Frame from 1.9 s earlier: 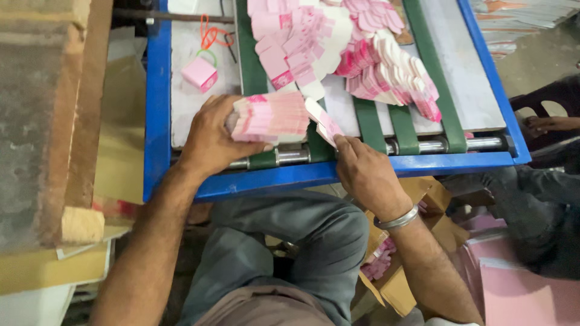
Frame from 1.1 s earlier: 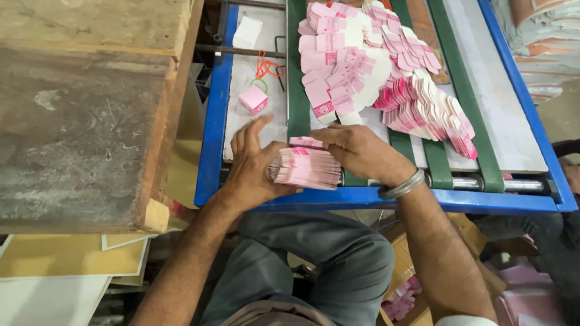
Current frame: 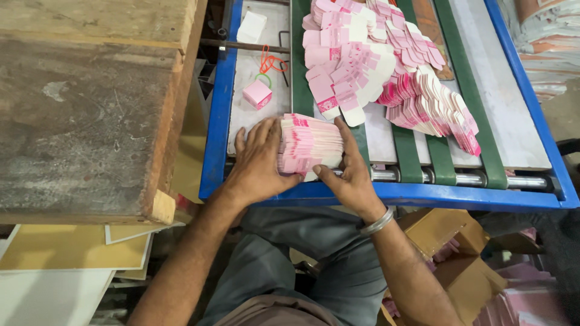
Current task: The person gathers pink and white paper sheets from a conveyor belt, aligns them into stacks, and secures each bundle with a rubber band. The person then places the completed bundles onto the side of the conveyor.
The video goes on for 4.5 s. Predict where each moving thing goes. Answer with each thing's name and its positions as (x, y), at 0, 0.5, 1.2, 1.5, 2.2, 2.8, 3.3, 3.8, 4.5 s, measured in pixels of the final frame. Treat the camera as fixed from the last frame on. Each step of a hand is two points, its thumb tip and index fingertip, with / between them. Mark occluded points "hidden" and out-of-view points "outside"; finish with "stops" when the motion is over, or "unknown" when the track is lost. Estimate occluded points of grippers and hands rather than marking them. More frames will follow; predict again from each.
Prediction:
stack of pink and white paper sheets: (310, 146) (312, 131) (313, 127) (314, 128) (317, 130) (302, 130) (323, 137) (317, 177) (247, 214)
left hand: (299, 180)/(276, 117) (300, 157)/(285, 118) (299, 160)/(277, 101) (300, 162)/(280, 100) (314, 157)/(294, 106) (307, 155)/(295, 114) (310, 149)/(282, 103) (317, 191)/(313, 150) (224, 222)/(246, 185)
right hand: (316, 170)/(339, 120) (314, 156)/(334, 111) (317, 155)/(344, 105) (314, 153)/(335, 107) (316, 149)/(337, 109) (293, 153)/(305, 110) (330, 139)/(339, 119) (316, 197)/(343, 168) (289, 160)/(292, 144)

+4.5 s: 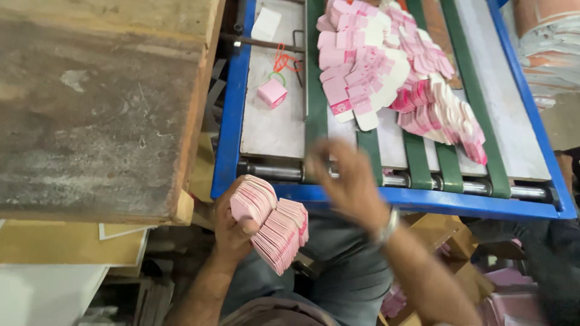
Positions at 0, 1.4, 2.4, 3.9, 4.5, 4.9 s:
stack of pink and white paper sheets: (269, 222) (345, 264) (329, 251) (313, 267) (319, 280) (318, 282)
orange rubber band: hidden (355, 231) (346, 279) (342, 292) (359, 310) (356, 296)
left hand: (250, 231)/(266, 191) (318, 247)/(347, 222) (345, 246)/(326, 227) (280, 245)/(302, 238) (286, 248)/(316, 256) (289, 249)/(320, 254)
right hand: (311, 168)/(315, 151) (367, 241)/(364, 238) (321, 316)/(325, 289) (334, 298)/(343, 305) (378, 316)/(373, 323) (371, 305)/(367, 306)

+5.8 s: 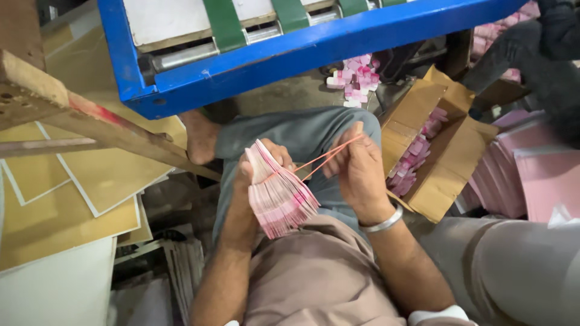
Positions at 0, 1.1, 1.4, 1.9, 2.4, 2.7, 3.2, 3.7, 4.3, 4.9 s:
stack of pink and white paper sheets: (277, 191) (285, 166) (285, 178) (255, 161) (281, 160) (281, 172) (265, 156) (261, 165) (260, 158) (250, 132)
orange rubber band: (328, 156) (315, 137) (312, 142) (305, 136) (319, 115) (293, 134) (273, 151) (273, 181) (279, 137) (247, 171)
left hand: (240, 170)/(275, 167) (274, 159)/(287, 147) (280, 175)/(294, 165) (224, 161)/(250, 143) (258, 136)/(281, 138) (268, 142)/(284, 145) (277, 131)/(264, 133) (279, 149)/(263, 148) (274, 138)/(254, 137) (225, 110)/(234, 110)
right hand: (355, 127)/(346, 150) (335, 95)/(305, 107) (321, 93)/(294, 108) (340, 101)/(316, 110) (340, 121)/(321, 97) (301, 170)/(278, 133) (289, 188)/(261, 144) (281, 207)/(263, 171) (296, 131)/(294, 147) (260, 210)/(244, 201)

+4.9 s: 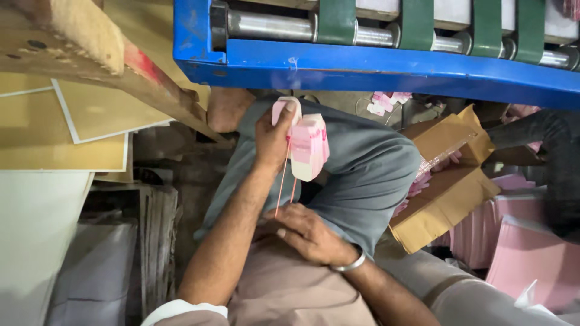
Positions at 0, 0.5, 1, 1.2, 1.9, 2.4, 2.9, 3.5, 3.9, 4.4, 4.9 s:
stack of pink and white paper sheets: (303, 139) (287, 137) (292, 173) (317, 189) (311, 182) (320, 163) (304, 146) (311, 163) (305, 167) (304, 174) (316, 176)
orange rubber band: (285, 184) (319, 177) (340, 176) (351, 186) (345, 200) (307, 191) (316, 183) (335, 177) (333, 185) (335, 181) hidden
left hand: (289, 106)/(294, 105) (252, 98)/(268, 111) (270, 123)/(304, 141) (309, 142)/(332, 165) (322, 168)/(320, 155) (333, 155)/(318, 140) (283, 116)/(289, 115) (282, 125)/(298, 128) (273, 123)/(306, 136) (275, 128)/(310, 143) (290, 134)/(322, 148)
right hand: (281, 233)/(269, 215) (340, 189)/(335, 192) (394, 184)/(375, 161) (370, 190)/(365, 161) (356, 228)/(343, 210) (293, 243)/(304, 204) (295, 226)/(305, 193) (328, 182)/(324, 177) (336, 188)/(330, 188) (344, 190)/(341, 192) (328, 190)/(326, 185)

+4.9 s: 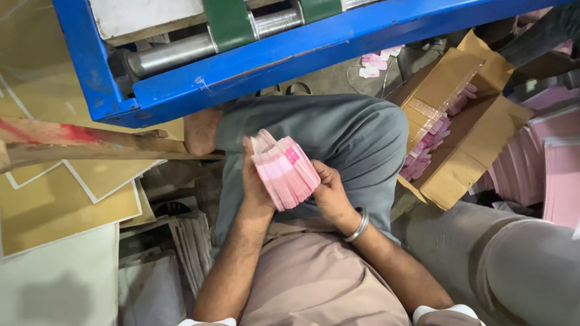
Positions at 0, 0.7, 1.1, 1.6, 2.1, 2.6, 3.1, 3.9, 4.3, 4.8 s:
stack of pink and white paper sheets: (283, 170) (277, 162) outside outside outside outside outside outside outside outside
left hand: (242, 140)/(278, 142) (262, 155)/(264, 137) (83, 22)/outside (167, 36)/outside (182, 43)/outside (187, 14)/outside (176, 22)/outside (179, 31)/outside (197, 53)/outside (199, 50)/outside
right hand: (301, 180)/(297, 175) (279, 184)/(291, 146) (258, 41)/outside outside outside outside outside (172, 19)/outside outside outside

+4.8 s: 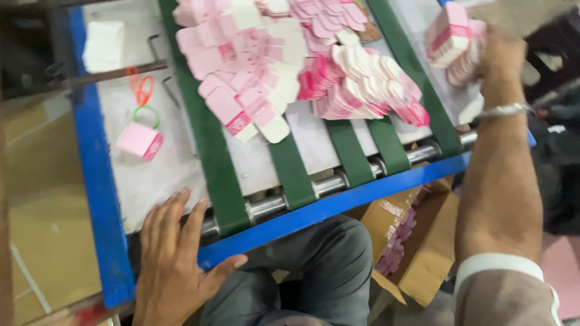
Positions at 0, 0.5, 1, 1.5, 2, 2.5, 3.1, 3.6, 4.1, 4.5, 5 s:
fanned pile of pink and white paper sheets: (362, 83) (362, 83) (368, 94) (364, 94) (355, 94) (345, 94) (340, 81) (337, 74) (333, 70) (330, 67) (381, 45)
left hand: (245, 258)/(200, 201) (242, 257)/(198, 205) (240, 254)/(201, 207) (237, 253)/(201, 208) (235, 253)/(201, 208) (304, 205)/(292, 149) (334, 162)/(332, 120) (339, 166)/(328, 124) (346, 170)/(329, 118) (345, 171)/(328, 117) (345, 170)/(326, 113)
right hand: (496, 13)/(487, 32) (443, 111)/(463, 79) (398, 130)/(415, 87) (403, 107)/(403, 85) (359, 137)/(385, 80) (360, 120)/(376, 87) (358, 114)/(378, 85) (364, 102)/(373, 71) (349, 106)/(360, 80) (344, 96)/(361, 79) (394, 61)/(401, 51)

